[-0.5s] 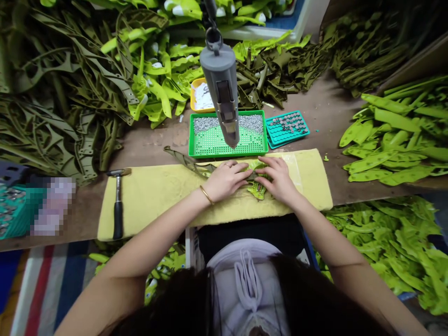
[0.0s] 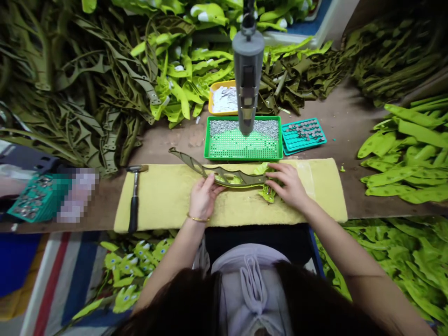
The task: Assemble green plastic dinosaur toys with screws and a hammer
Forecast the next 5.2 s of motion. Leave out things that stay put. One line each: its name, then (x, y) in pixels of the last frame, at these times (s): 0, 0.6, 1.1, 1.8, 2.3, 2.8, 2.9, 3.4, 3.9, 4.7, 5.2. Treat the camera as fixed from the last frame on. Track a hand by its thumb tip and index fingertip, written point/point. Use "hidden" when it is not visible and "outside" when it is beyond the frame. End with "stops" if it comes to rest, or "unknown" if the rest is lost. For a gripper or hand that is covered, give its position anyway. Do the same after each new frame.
green plastic dinosaur half with dark olive spine: (230, 178) (231, 180) (235, 185) (232, 184) (229, 187) (229, 188) (228, 189) stops
left hand: (216, 176)/(218, 179) (271, 211)/(261, 210) (272, 209)/(271, 206) (269, 200)/(271, 186) (267, 200)/(268, 185) (263, 198)/(267, 187) (262, 198)/(266, 187) (257, 201)/(262, 189) (265, 200)/(263, 194) (267, 193)/(262, 195) (266, 193)/(263, 195)
right hand: (268, 183)/(266, 178) (264, 182)/(263, 177) (267, 216)/(255, 199) (272, 192)/(270, 191) (270, 194)/(269, 194) (269, 192)/(270, 196) (267, 192)/(270, 196) (264, 192)/(268, 197) (283, 198)/(281, 189) (272, 200)/(270, 196) (272, 200)/(270, 196)

